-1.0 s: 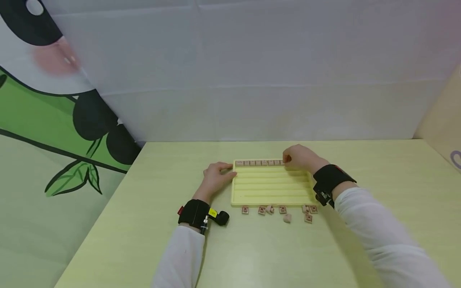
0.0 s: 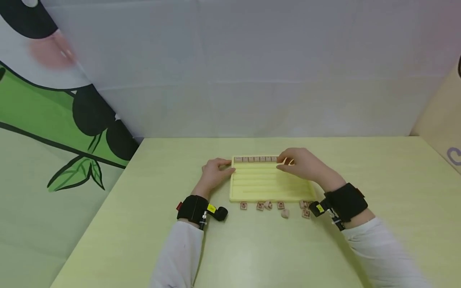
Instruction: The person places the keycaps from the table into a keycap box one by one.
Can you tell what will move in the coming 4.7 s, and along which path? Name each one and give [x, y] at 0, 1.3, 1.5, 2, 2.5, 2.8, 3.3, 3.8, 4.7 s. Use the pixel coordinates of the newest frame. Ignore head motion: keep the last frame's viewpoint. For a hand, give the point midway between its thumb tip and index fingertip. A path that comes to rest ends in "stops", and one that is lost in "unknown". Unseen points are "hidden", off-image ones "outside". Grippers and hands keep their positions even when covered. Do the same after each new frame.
pinkish-brown keycap: [269, 206] [270, 203] [270, 203] [268, 203] [271, 194] [273, 185] [274, 161] [275, 162] [276, 171]
right hand: [271, 165] [262, 206] [263, 207] [263, 205] [266, 199] [267, 188] [266, 164] [267, 164] [266, 173]

